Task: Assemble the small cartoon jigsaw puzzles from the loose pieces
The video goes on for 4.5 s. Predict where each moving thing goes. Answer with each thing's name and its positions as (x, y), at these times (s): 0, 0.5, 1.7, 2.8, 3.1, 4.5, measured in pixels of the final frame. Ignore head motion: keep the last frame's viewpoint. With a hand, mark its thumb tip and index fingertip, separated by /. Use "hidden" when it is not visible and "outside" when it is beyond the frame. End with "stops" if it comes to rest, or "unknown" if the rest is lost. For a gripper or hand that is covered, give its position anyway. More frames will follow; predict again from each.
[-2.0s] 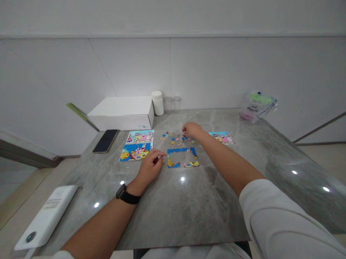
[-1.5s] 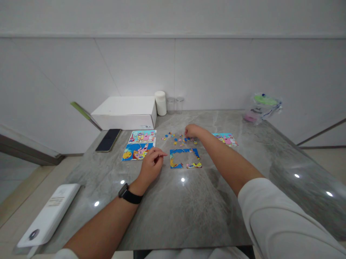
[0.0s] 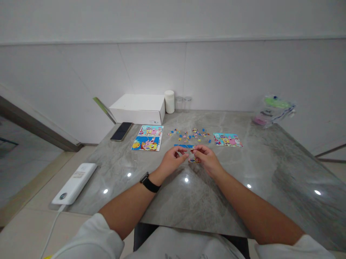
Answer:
red patterned jigsaw piece: (191, 150) (188, 155) (188, 156) (185, 159) stops
left hand: (188, 155)/(187, 152) (187, 155)/(186, 157) (188, 157)/(187, 159) (181, 161)/(185, 161) (180, 161)/(185, 161) (182, 162)/(188, 162)
right hand: (193, 151)/(194, 151) (189, 156)/(191, 156) (191, 158)/(189, 154) (188, 161)/(188, 158) stops

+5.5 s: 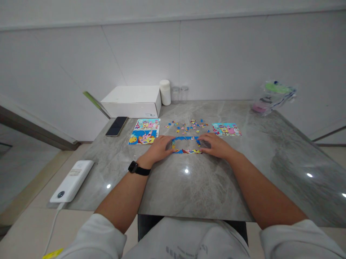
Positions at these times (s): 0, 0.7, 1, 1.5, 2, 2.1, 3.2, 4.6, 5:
left hand: (174, 150)/(176, 139) (174, 150)/(177, 140) (174, 149)/(177, 139) (172, 144)/(174, 139) (168, 139)/(171, 138) (168, 139)/(172, 135) (171, 139)/(174, 135) stops
right hand: (200, 150)/(196, 141) (199, 151)/(196, 142) (199, 150)/(196, 142) (200, 144)/(198, 140) (211, 134)/(205, 133) (212, 129)/(207, 128) (217, 121)/(215, 118) (197, 128)/(191, 129) (198, 128)/(192, 129)

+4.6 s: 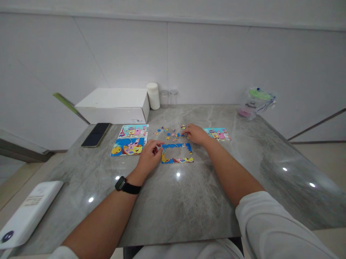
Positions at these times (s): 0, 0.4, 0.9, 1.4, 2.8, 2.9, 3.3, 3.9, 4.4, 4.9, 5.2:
right hand: (188, 134)/(182, 135) (189, 134)/(183, 135) (185, 136)/(178, 136) (180, 140)/(171, 139) (185, 135)/(179, 133) (185, 135)/(179, 133) (184, 137)/(177, 137) (186, 135)/(179, 136) (190, 128)/(188, 125) (183, 131)/(186, 126) (180, 133)/(181, 127)

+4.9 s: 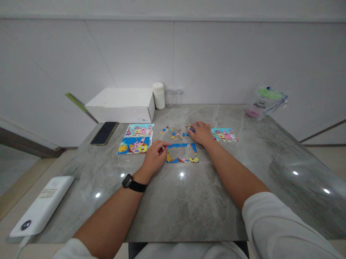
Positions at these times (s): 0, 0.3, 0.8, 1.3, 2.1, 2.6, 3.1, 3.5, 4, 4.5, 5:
yellow and blue jigsaw piece: hidden hidden hidden hidden (188, 125) (189, 123) (198, 146) (203, 150) (201, 149) (198, 154) (197, 155)
left hand: (166, 148)/(170, 146) (166, 148)/(170, 146) (166, 148)/(170, 147) (166, 148)/(170, 147) (166, 148)/(171, 146) (166, 148)/(171, 147) (171, 152)/(177, 150) (189, 162)/(194, 161) (191, 166)/(196, 164) (194, 170)/(198, 164) (195, 172)/(199, 164)
right hand: (189, 130)/(191, 126) (185, 133)/(186, 126) (189, 132)/(188, 128) (196, 126)/(193, 124) (190, 128)/(187, 126) (191, 126)/(189, 125) (198, 146)/(197, 144) (199, 151)/(200, 147) (199, 150)/(198, 150) (199, 154)/(197, 155) (198, 155)/(195, 156)

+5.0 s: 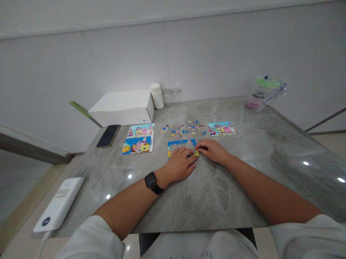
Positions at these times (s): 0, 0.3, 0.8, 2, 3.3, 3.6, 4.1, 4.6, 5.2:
left hand: (196, 166)/(199, 159) (196, 167)/(199, 158) (197, 168)/(200, 159) (197, 168)/(200, 160) (174, 160)/(174, 148) (175, 161)/(176, 149) (176, 161)/(177, 148) (176, 159)/(178, 148) (168, 149)/(170, 140)
right hand: (198, 150)/(196, 151) (198, 150)/(195, 151) (203, 148)/(197, 150) (204, 147)/(196, 145) (199, 155)/(194, 147) (200, 157)/(194, 149) (200, 157)/(194, 150) (199, 155)/(193, 148) (203, 144)/(199, 141)

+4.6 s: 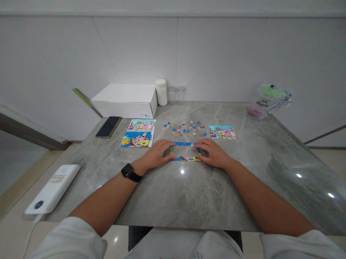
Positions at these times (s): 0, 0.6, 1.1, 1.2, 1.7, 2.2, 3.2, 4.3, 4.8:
yellow jigsaw piece with black and white detail: hidden (192, 123) (192, 123) (192, 123) (192, 123) (192, 121) (203, 137) (198, 151) (197, 155)
left hand: (175, 157)/(177, 146) (168, 146)/(171, 138) (164, 144)/(169, 140) (164, 144)/(169, 142) (164, 145)/(169, 145) (164, 145)/(168, 145) (169, 146)/(174, 144) (188, 167)/(193, 163) (189, 172)/(194, 165)
right hand: (198, 156)/(193, 148) (202, 145)/(199, 142) (206, 142)/(202, 140) (206, 142)/(202, 140) (206, 128)/(204, 126) (193, 121)/(192, 119) (204, 137)/(204, 136) (198, 151)/(197, 151) (198, 155)/(197, 156)

